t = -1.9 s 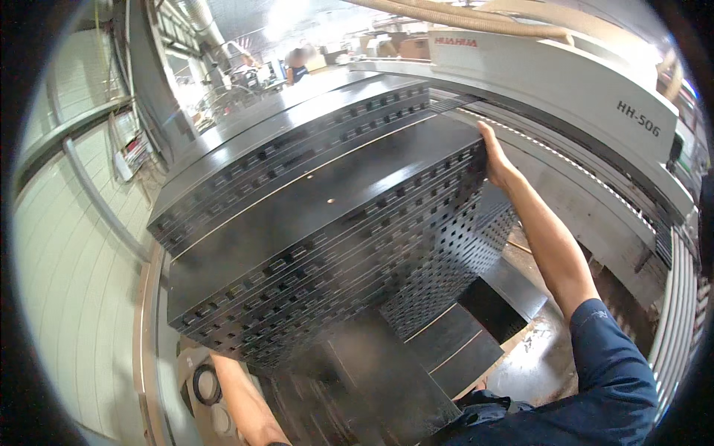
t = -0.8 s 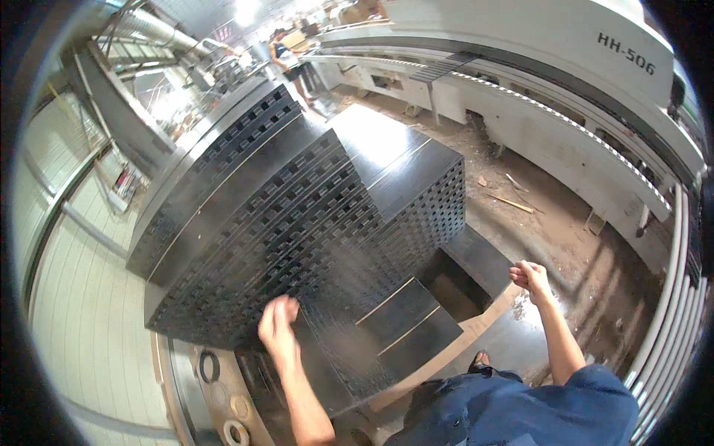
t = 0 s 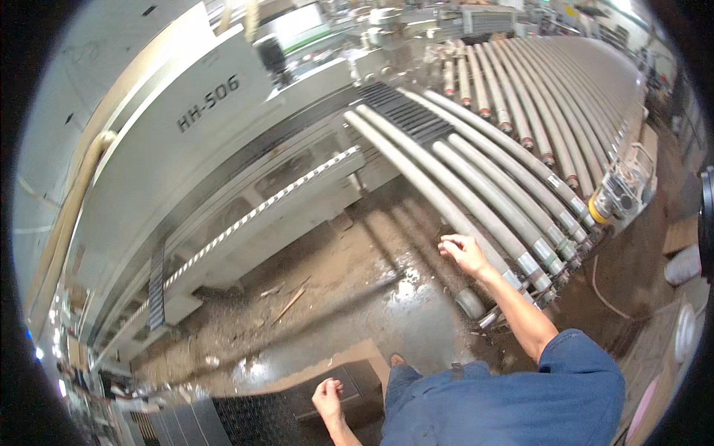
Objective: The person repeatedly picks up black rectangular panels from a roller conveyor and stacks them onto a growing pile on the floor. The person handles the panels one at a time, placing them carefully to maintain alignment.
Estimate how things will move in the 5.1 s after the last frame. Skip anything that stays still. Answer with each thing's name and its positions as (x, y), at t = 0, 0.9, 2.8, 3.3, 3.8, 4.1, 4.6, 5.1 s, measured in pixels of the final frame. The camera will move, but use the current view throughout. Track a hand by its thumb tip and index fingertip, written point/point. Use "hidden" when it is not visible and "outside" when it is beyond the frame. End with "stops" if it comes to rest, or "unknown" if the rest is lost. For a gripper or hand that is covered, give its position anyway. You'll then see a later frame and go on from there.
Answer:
black grooved panel: (404, 111) (397, 107) (483, 173) stops
black grooved panel: (157, 281) (157, 281) (157, 281) (157, 281) (157, 281) (331, 172) (358, 153) (381, 137)
left hand: (328, 385)/(331, 383) (335, 276)/(337, 281) (174, 185)/(162, 176) unknown
right hand: (443, 244)/(440, 241) (434, 159)/(440, 150) (360, 208)/(360, 197) (348, 211)/(345, 198) (357, 193)/(352, 178) (361, 188)/(358, 171) (389, 184)/(389, 167) (412, 168)/(413, 152)

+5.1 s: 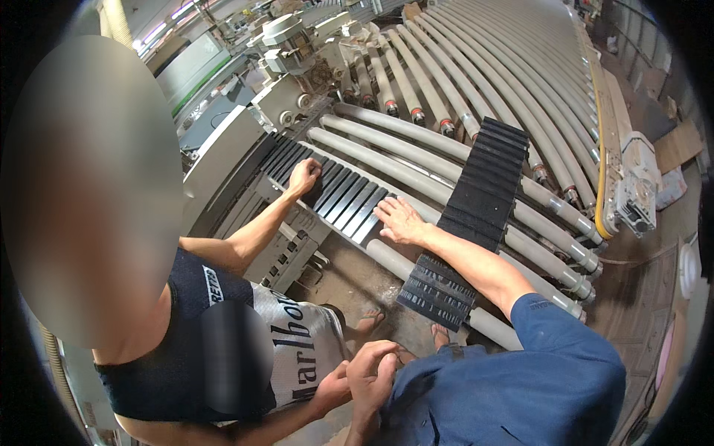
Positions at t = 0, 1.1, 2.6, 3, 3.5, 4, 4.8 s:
black grooved panel: (474, 217) (474, 217) (480, 224) (483, 214) (479, 206) (471, 210) (438, 262)
black grooved panel: (328, 188) (339, 229) hidden hidden hidden hidden hidden
left hand: (389, 355)/(395, 347) (356, 335)/(369, 322) (360, 425)/(372, 416) (382, 406)/(390, 402) (394, 408)/(402, 405) (407, 401)/(413, 400) (410, 401)/(415, 401)
right hand: (384, 232)/(378, 210) (371, 336)/(370, 328) (440, 251)/(438, 236) (444, 232)/(440, 222) (445, 220)/(442, 212) (442, 216)/(439, 208) (432, 239)/(431, 231)

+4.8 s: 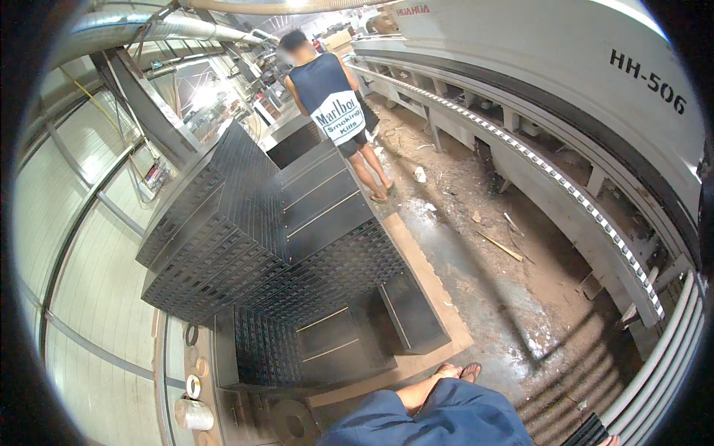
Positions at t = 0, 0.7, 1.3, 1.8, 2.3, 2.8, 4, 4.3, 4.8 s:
black grooved panel: (589, 434) (589, 434) outside outside outside stops
left hand: (463, 368)/(457, 370) (461, 367)/(458, 372) (428, 392)/(435, 385) (412, 412)/(457, 392) (430, 410)/(464, 401) (437, 409)/(462, 402) stops

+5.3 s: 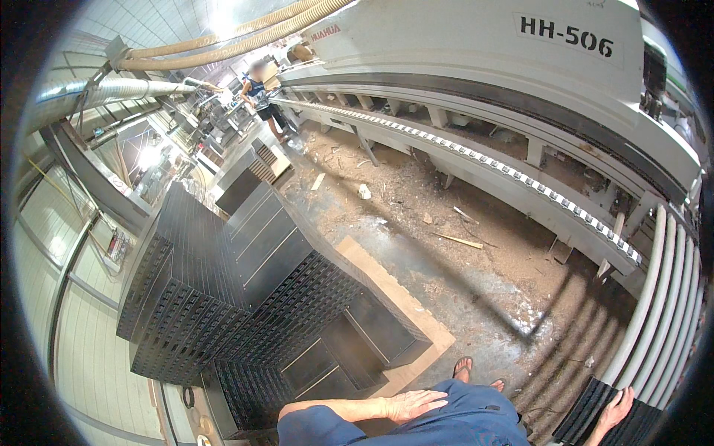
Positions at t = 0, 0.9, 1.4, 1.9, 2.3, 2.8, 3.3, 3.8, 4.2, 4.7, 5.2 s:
left hand: (426, 413)/(445, 402) (426, 413)/(446, 402) (424, 414)/(445, 403) (425, 414)/(445, 404) (425, 415)/(445, 405) (420, 412)/(439, 401) (420, 394)/(435, 387) (428, 392)/(445, 386) (424, 386)/(439, 378) (427, 400)/(447, 392) (428, 408)/(452, 398)

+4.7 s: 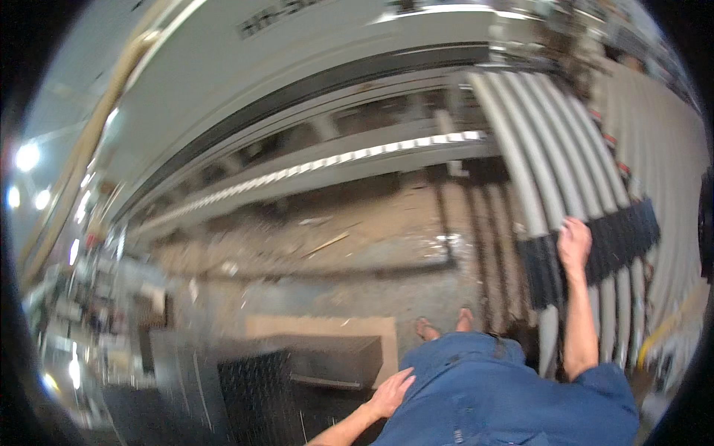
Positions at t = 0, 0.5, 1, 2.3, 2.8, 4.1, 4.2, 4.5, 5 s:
black grooved panel: (595, 251) (590, 249) (581, 244) (574, 244) stops
left hand: (407, 392)/(413, 375) (415, 396)/(421, 377) (417, 398)/(420, 376) stops

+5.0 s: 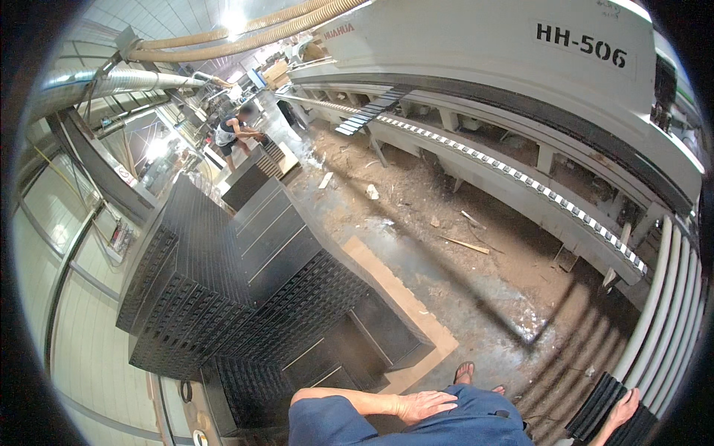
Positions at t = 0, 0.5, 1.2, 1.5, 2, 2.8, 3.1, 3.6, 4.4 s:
black grooved panel: (614, 414) (613, 413) (615, 417) (616, 425) (621, 430) stops
black grooved panel: (369, 111) (369, 111) (369, 111) (369, 111) (369, 111) (369, 111) (539, 156) (565, 183) (597, 221)
left hand: (432, 418)/(456, 405) (428, 421)/(455, 404) (429, 420)/(455, 404) (430, 417)/(455, 404) (430, 414)/(455, 399) (473, 235)/(469, 237) (481, 201)/(481, 210) (518, 221)/(520, 224) (541, 292)/(542, 301)
right hand: (631, 393)/(636, 390) (631, 393)/(636, 390) (631, 393)/(636, 390) (630, 396)/(635, 392) (627, 397)/(632, 393) (625, 397)/(630, 394) (624, 399)/(629, 396) (625, 394)/(629, 393) (628, 374)/(635, 373)

